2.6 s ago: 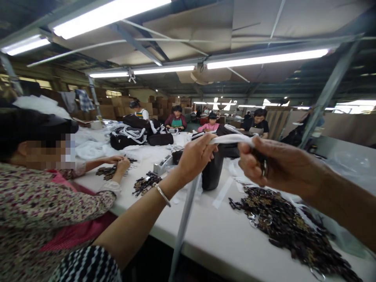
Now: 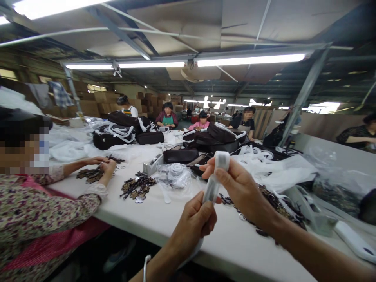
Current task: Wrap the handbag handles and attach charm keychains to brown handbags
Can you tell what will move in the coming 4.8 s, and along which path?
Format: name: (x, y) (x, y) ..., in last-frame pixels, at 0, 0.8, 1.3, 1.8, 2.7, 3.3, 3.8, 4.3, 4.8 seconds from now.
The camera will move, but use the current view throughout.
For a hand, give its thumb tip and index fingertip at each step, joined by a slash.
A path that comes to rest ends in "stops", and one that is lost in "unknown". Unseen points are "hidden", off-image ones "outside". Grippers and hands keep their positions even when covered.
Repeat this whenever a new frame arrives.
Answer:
white-wrapped shoulder strap: (215, 177) (198, 209) (204, 184) (209, 206) (209, 195) (206, 205) (206, 214) (221, 208) (222, 221)
left hand: (210, 199)/(217, 206) (194, 191)/(197, 206) (204, 227)/(207, 220) unknown
right hand: (216, 170)/(209, 169) (206, 186)/(199, 214) (202, 192)/(204, 187) (212, 186)/(209, 219) (211, 210)/(214, 202) (215, 214)/(212, 212) (211, 221)/(213, 225) (228, 211)/(224, 214) (235, 229)/(232, 231)

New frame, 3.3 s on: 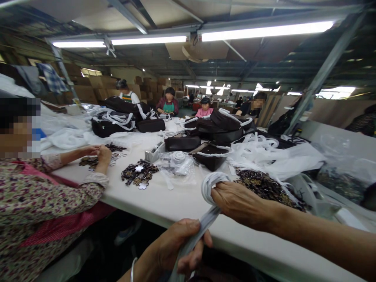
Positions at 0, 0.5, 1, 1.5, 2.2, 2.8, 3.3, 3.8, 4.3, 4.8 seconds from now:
white-wrapped shoulder strap: (211, 194) (211, 203) (226, 197) (227, 210) (226, 225) (233, 217) (231, 216) (220, 205) (214, 208) (215, 205)
left hand: (199, 222)/(211, 247) (209, 217)/(226, 235) (204, 232)/(207, 230) (201, 228)/(201, 211) (217, 223)/(214, 224) (225, 209)/(218, 213) (224, 212)/(223, 213) (216, 205)/(215, 201) (210, 220)/(214, 214) (210, 218)/(215, 209)
right hand: (220, 203)/(217, 201) (216, 210)/(218, 213) (233, 200)/(229, 203) (240, 217)/(236, 218) (249, 247)/(239, 237) (240, 239)/(231, 233) (242, 237)/(233, 230) (218, 208)/(218, 207) (218, 231)/(212, 216) (219, 220)/(214, 213)

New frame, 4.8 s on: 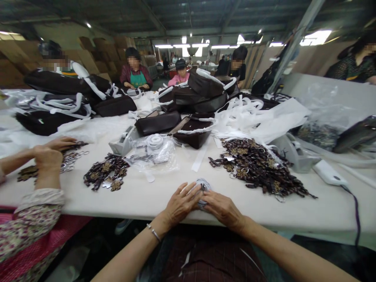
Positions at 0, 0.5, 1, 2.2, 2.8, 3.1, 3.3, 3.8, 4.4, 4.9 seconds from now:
white-wrapped shoulder strap: (202, 190) (199, 190) (197, 187) hidden hidden (200, 205) (200, 189) (200, 184) (207, 187) (204, 186)
small white wrapping strip: (148, 175) (148, 175) (148, 175) hidden (143, 168) (154, 163) (190, 164) (205, 187) (213, 191) (209, 203)
left hand: (199, 205)/(202, 194) (201, 204)/(202, 194) (200, 199)/(202, 200) (205, 201)/(204, 197) (203, 202)/(206, 193) (203, 202)/(204, 193) (199, 200)/(200, 196) (191, 183)/(194, 183) (207, 188)/(207, 188) (200, 193)/(200, 192)
right hand: (208, 207)/(202, 201) (204, 206)/(203, 205) (203, 201)/(205, 200) (145, 177)/(147, 178) (147, 177)/(147, 180) (149, 168)/(151, 165) (190, 145)/(192, 147) (211, 187)/(212, 191) (210, 191)/(211, 187) (213, 209)/(215, 210)

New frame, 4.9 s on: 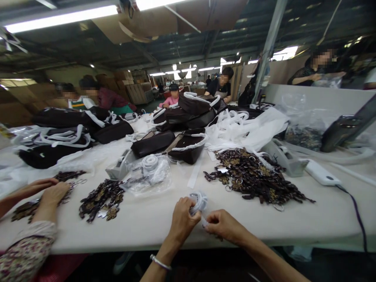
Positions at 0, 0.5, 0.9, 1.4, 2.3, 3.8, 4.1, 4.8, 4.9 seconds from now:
white-wrapped shoulder strap: (198, 204) (195, 201) (195, 206) (194, 201) (194, 205) (160, 200) hidden hidden hidden
dark brown handbag: (187, 147) (187, 147) (187, 147) (187, 147) (187, 147) (187, 147) (187, 147) (185, 139) (188, 133)
coiled white-wrapped strap: (150, 162) (150, 162) (150, 162) (150, 162) (150, 162) (150, 162) (150, 162) (153, 155) (151, 152)
small white wrapping strip: (204, 222) (198, 208) hidden hidden hidden hidden hidden hidden hidden
left hand: (195, 211)/(195, 210) (197, 218)/(200, 210) (193, 204)/(196, 204) (194, 205)/(197, 208) (191, 211)/(195, 210) (145, 214)/(145, 208) unknown
right hand: (208, 228)/(211, 229) (198, 211)/(203, 212) (197, 206)/(201, 203) (198, 206)/(199, 205) (196, 206)/(197, 208) (152, 175)/(159, 174) (158, 127)/(161, 127) (185, 134)/(184, 132) (188, 125)/(187, 123)

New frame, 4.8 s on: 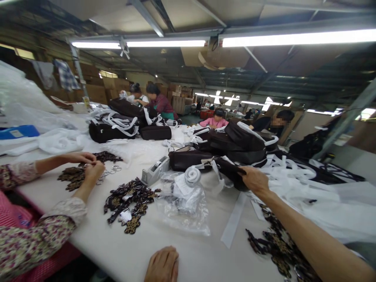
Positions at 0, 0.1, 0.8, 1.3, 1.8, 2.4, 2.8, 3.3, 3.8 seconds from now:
dark brown handbag: (231, 173) (241, 170) (243, 236) outside outside outside outside outside outside
coiled white-wrapped strap: (192, 176) (195, 175) outside (247, 280) outside (282, 244) (303, 234) (333, 235) outside
left hand: (173, 259)/(177, 255) (174, 261)/(178, 255) (187, 279)/(186, 247) outside outside outside (241, 254)/(242, 243) outside unknown
right hand: (241, 172)/(239, 169) (256, 167)/(252, 162) (349, 271)/(322, 241) outside outside (297, 243)/(284, 231) (329, 230)/(319, 224) outside/(354, 221) outside

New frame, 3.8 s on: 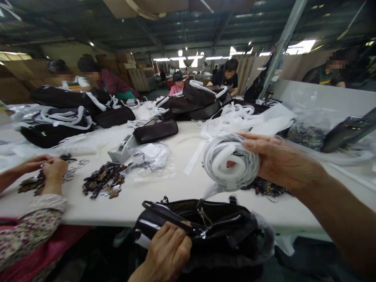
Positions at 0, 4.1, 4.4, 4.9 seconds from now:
dark brown handbag: (203, 243) (176, 193) (176, 195) (171, 196)
charm keychain with metal ring: hidden hidden (237, 178) (241, 209)
left hand: (182, 246)/(193, 243) (171, 217)/(173, 202) (187, 213)/(192, 203) (220, 192)/(224, 186)
right hand: (241, 142)/(226, 137) (229, 180)/(227, 179) (233, 173)/(231, 174) (225, 185)/(228, 190)

